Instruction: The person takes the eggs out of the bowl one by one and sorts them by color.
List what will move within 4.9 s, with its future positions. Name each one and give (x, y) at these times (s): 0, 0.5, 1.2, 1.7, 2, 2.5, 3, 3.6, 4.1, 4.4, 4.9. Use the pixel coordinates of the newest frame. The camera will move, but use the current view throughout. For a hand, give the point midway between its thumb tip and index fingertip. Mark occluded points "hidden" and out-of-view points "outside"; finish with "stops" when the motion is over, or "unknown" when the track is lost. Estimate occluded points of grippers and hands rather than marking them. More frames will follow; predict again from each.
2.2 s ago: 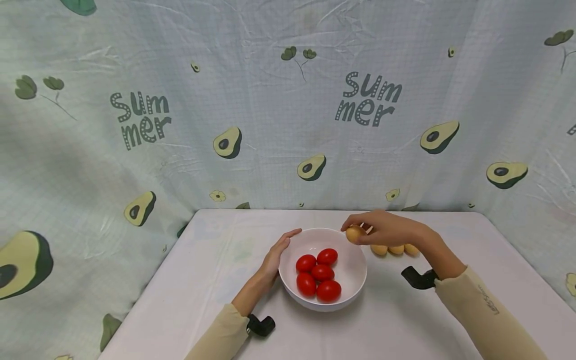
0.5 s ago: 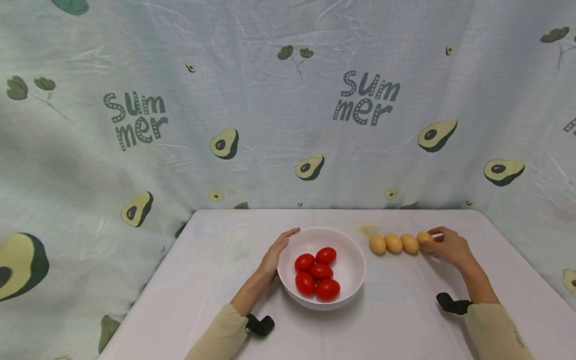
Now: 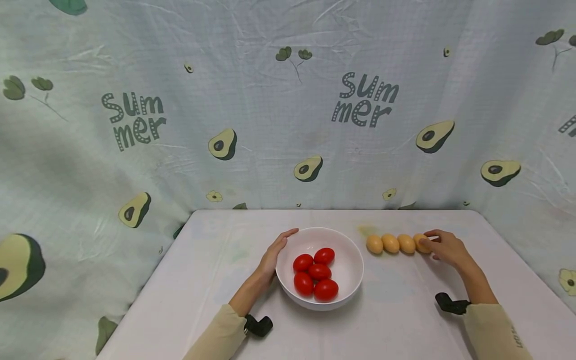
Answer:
right hand: (421, 237) (420, 236) (421, 231) (346, 227) (315, 246) (311, 256) (313, 262) (316, 266) (319, 263) (318, 262) (316, 257)

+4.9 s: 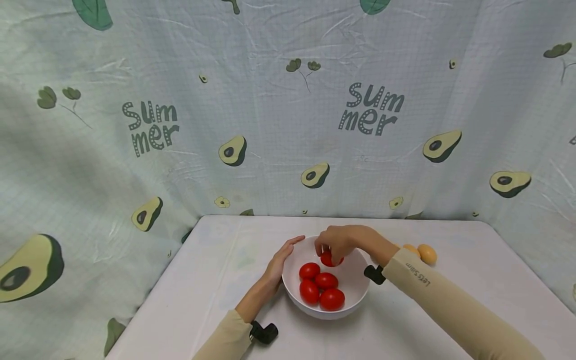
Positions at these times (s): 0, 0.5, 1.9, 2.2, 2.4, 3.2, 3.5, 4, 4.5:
red egg: (332, 258) (335, 248) (393, 255) (390, 267) (389, 273) (389, 277) stops
right hand: (323, 263) (323, 253) (383, 257) (382, 269) (381, 274) (382, 278) stops

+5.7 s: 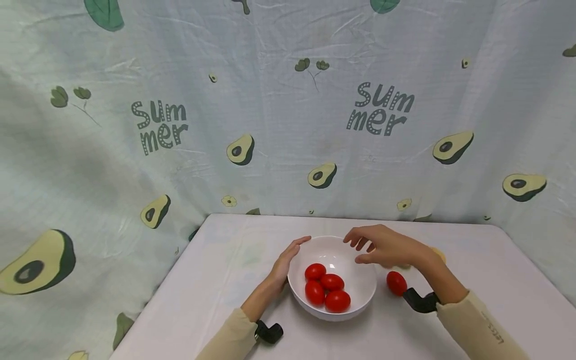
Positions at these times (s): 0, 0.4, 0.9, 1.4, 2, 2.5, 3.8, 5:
red egg: (315, 272) (315, 272) (315, 272) (315, 272) (315, 272) (314, 271) (316, 266) (339, 237)
right hand: (346, 253) (330, 256) (327, 265) (325, 272) (325, 274) (314, 275) (310, 270) (330, 240)

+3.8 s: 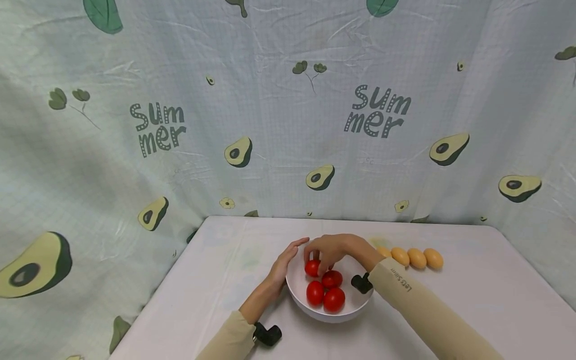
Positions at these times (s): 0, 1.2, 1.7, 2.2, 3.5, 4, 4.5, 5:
red egg: (314, 268) (337, 239) (372, 235) (402, 246) (417, 278) (415, 283) (415, 282) (413, 277)
right hand: (309, 272) (328, 242) (362, 241) (390, 249) (410, 278) stops

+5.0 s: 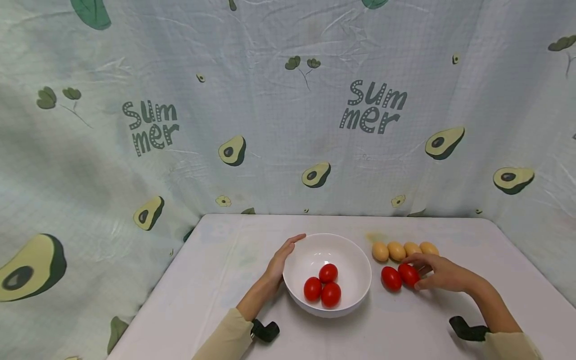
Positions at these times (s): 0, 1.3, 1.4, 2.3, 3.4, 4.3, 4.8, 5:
right hand: (404, 276) (413, 274) (413, 274) (397, 258) (334, 249) (319, 278) stops

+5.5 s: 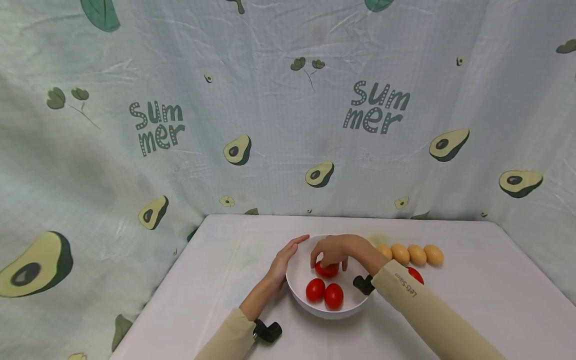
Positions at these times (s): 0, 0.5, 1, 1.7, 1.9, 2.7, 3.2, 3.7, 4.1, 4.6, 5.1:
red egg: (327, 269) (327, 268) (325, 263) (326, 254) (329, 251) (351, 236) (383, 238) (410, 248) (424, 257) (430, 268) (430, 272)
right hand: (313, 270) (315, 274) (317, 269) (319, 259) (321, 256) (344, 240) (374, 242) (402, 252) (416, 258) (422, 267) (422, 271)

